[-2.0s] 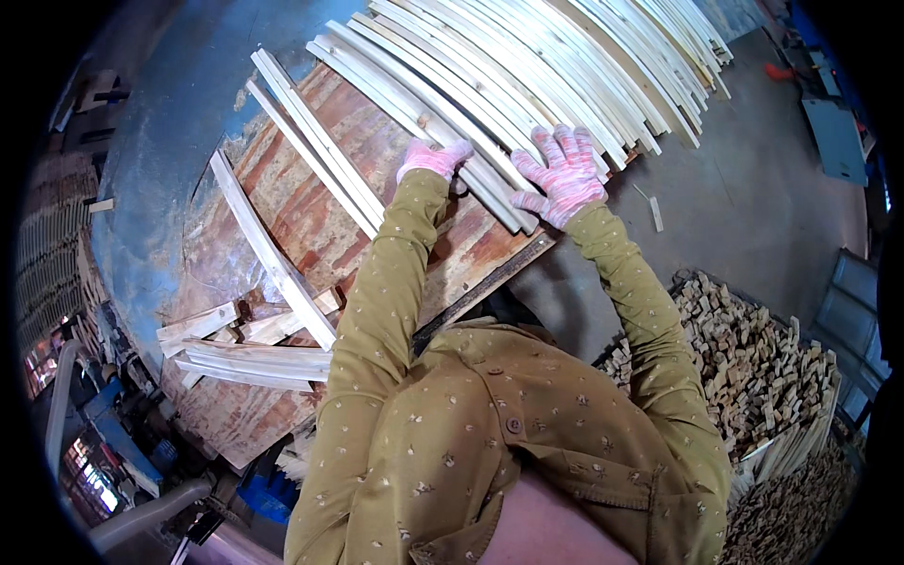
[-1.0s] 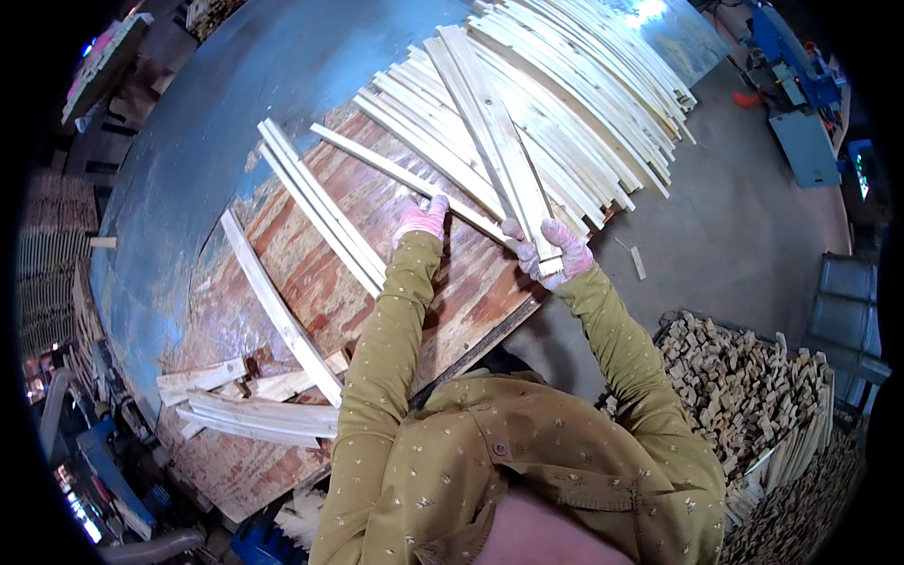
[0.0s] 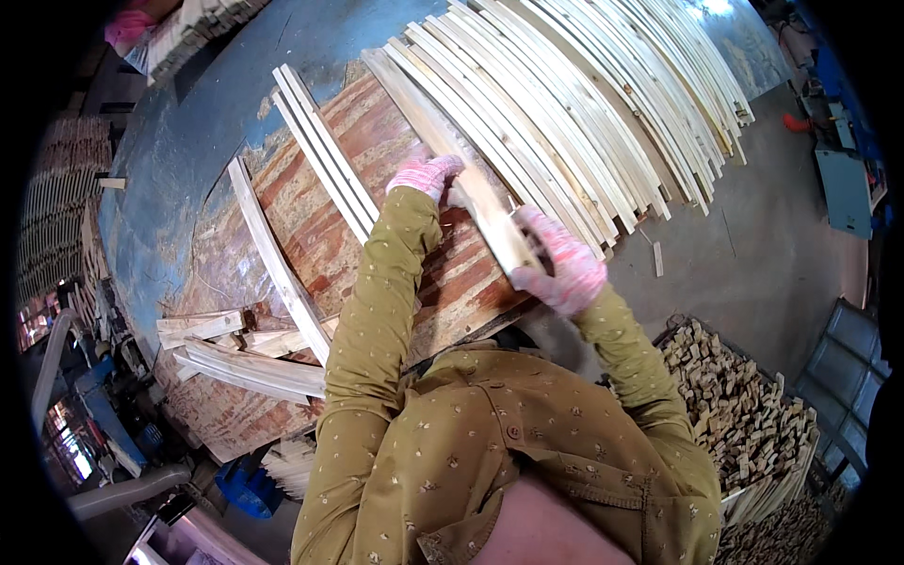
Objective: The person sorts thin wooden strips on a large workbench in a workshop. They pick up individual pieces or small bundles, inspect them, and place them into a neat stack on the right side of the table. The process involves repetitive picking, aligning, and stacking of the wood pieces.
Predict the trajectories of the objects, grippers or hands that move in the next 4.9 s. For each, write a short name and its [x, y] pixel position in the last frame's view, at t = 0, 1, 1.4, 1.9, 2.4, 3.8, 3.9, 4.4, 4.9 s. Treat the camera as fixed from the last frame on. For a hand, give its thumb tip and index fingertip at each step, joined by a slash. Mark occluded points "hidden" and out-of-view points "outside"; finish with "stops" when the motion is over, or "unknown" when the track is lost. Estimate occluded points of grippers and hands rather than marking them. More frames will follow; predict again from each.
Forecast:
thin wooden strip: [452, 155] [344, 195] stops
wide wooden slat: [275, 261] [275, 261] [206, 308] [245, 356] [183, 308] stops
bundle of white wooden strips: [254, 373] [254, 373] [254, 373] [244, 383] [234, 384] [252, 396] [255, 397] [256, 390] [254, 386]
pale wooden strip: hidden hidden hidden [264, 361] [243, 354] [255, 390] [258, 390] hidden hidden
yellowish wooden strip: [287, 341] [287, 341] [287, 341] [287, 341] [287, 341] [287, 341] [259, 353] [241, 387] hidden
pale wooden strip: hidden hidden hidden hidden hidden [208, 385] [208, 385] [213, 376] [229, 404]
broad pale wooden slat: [201, 326] [201, 326] [201, 326] [201, 326] [201, 326] [201, 326] [201, 326] [201, 326] [182, 333]
left hand: [458, 158]/[450, 148] [357, 226]/[320, 218] [283, 346]/[253, 353] [271, 384]/[267, 373] [270, 402]/[270, 401] [267, 409]/[272, 393] [270, 406]/[273, 394] [276, 393]/[259, 409] [272, 387]/[251, 405]
right hand: [527, 256]/[540, 207] [529, 258]/[524, 215] [328, 348]/[301, 315] [314, 384]/[294, 340] [301, 390]/[274, 360] [305, 369]/[280, 336] [325, 362]/[296, 327] [274, 353]/[253, 330] [233, 345]/[203, 309]

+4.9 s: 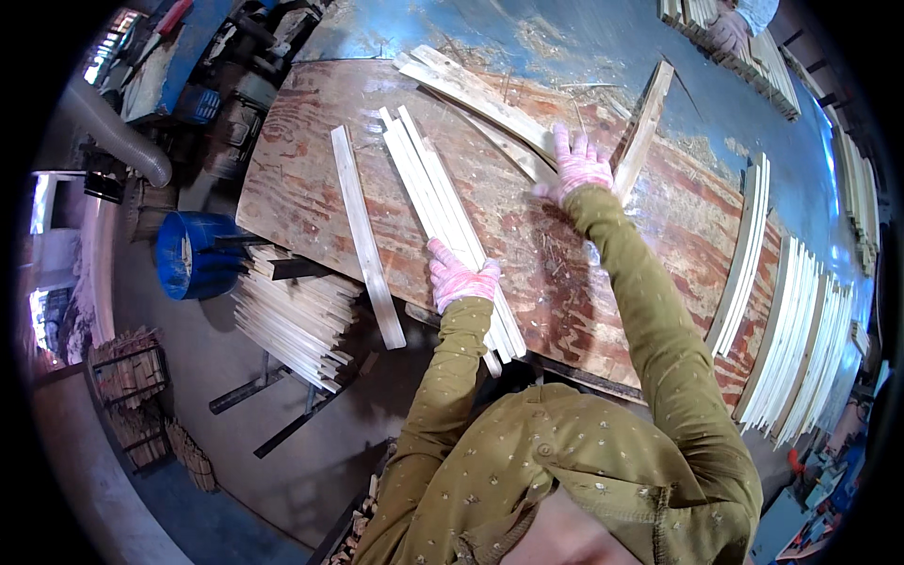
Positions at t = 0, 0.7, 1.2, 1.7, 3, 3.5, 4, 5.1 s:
wide wooden slat: [643, 130] [643, 130] [643, 130] [643, 130] [643, 130] [608, 212] [650, 260] hidden
bundle of white wooden strips: [449, 233] [417, 225] [417, 225] [425, 229] [446, 223] stops
broad pale wooden slat: [487, 102] [571, 181] [534, 170] [459, 210] hidden hidden hidden hidden
white wooden slat: hidden [633, 165] [569, 130] [471, 216] hidden hidden hidden hidden
pale wooden strip: hidden [469, 133] [470, 180] [447, 217] hidden hidden hidden hidden
reddish wooden slat: hidden [526, 146] [526, 146] [526, 146] [580, 204] [621, 216] [679, 285] hidden
left hand: [489, 265]/[425, 243] [537, 203]/[481, 177] [522, 243]/[504, 232] [498, 302]/[472, 285] [560, 274]/[556, 257] [587, 272]/[575, 266] [503, 222]/[481, 202] [478, 280]/[472, 252]
right hand: [540, 195]/[561, 135] [621, 245]/[587, 237] [552, 261]/[552, 254] [481, 261]/[502, 248] [593, 292]/[602, 266] [575, 321]/[595, 280] [603, 338]/[595, 302] [574, 463]/[572, 465]

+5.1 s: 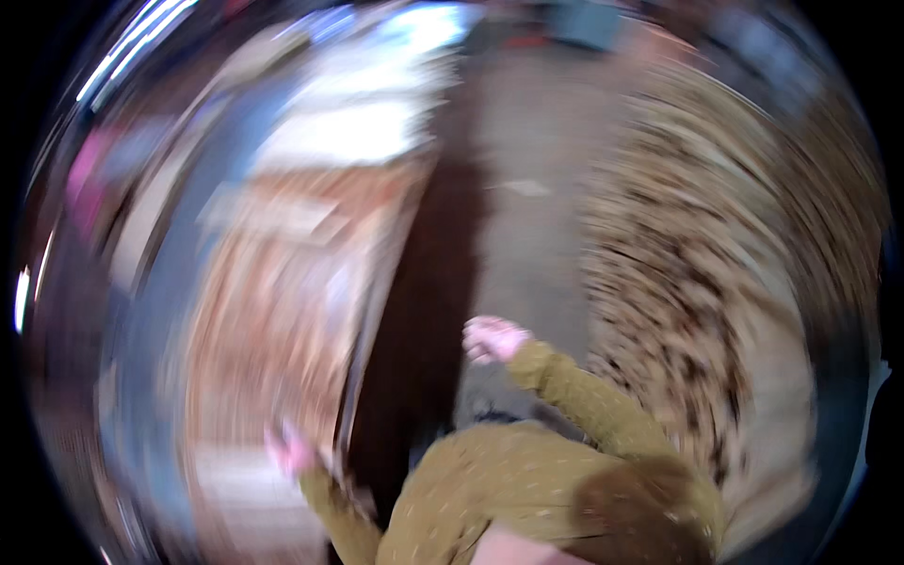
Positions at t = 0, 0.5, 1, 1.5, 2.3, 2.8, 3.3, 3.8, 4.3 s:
pale flat wooden slat: hidden [299, 485] [237, 425] [364, 107] hidden hidden hidden hidden hidden
bundle of white wooden strips: [254, 494] [254, 494] [254, 494] [273, 430] [270, 414] [255, 430] [256, 434] [258, 414] [260, 414]
wooden slat with dark knot: hidden hidden hidden hidden hidden [290, 442] [286, 445] [281, 475] [239, 460]
white flat wooden strip: hidden hidden hidden hidden hidden hidden hidden [284, 473] [244, 456]
left hand: [287, 411]/[280, 410] [338, 472]/[326, 502] [320, 473]/[306, 469] [315, 449]/[300, 485] [310, 433]/[311, 449] [315, 420]/[314, 432] [308, 416]/[298, 458] [298, 477]/[293, 471] [260, 472]/[253, 456]
right hand: [480, 322]/[482, 324] [377, 386]/[369, 366] [284, 457]/[278, 435] [415, 145]/[424, 130] [401, 94]/[396, 72] [313, 404]/[293, 372] [312, 405]/[294, 380] [311, 404]/[294, 378] [306, 397]/[288, 373]

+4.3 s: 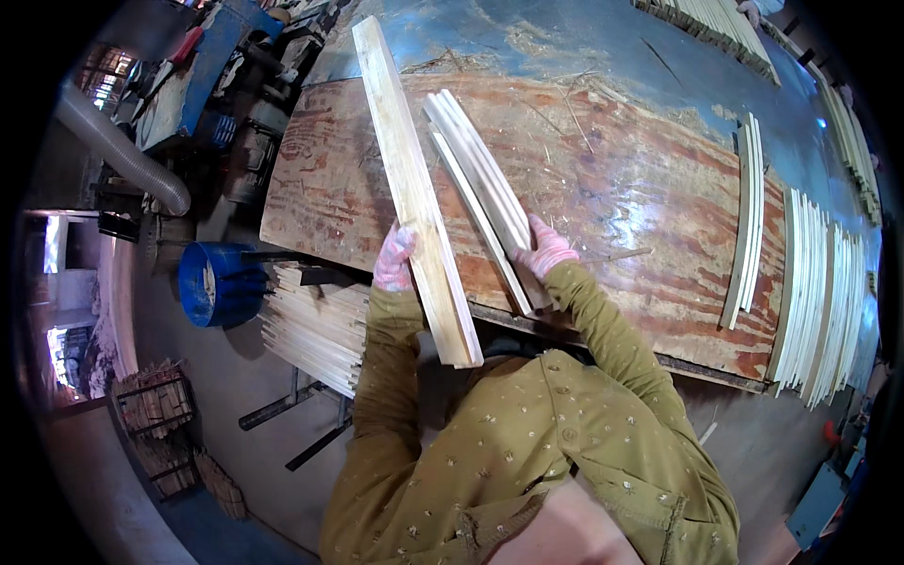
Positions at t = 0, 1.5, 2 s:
bundle of white wooden strips: [483, 198] [621, 158] [621, 158]
wooden slat with dark knot: [414, 191] [641, 176] [651, 170]
white flat wooden strip: [427, 205] [497, 207] [497, 207]
left hand: [411, 230]/[426, 206] [645, 208]/[658, 218] [638, 198]/[660, 214]
right hand: [517, 249]/[536, 212] [673, 275]/[672, 252] [674, 274]/[681, 242]

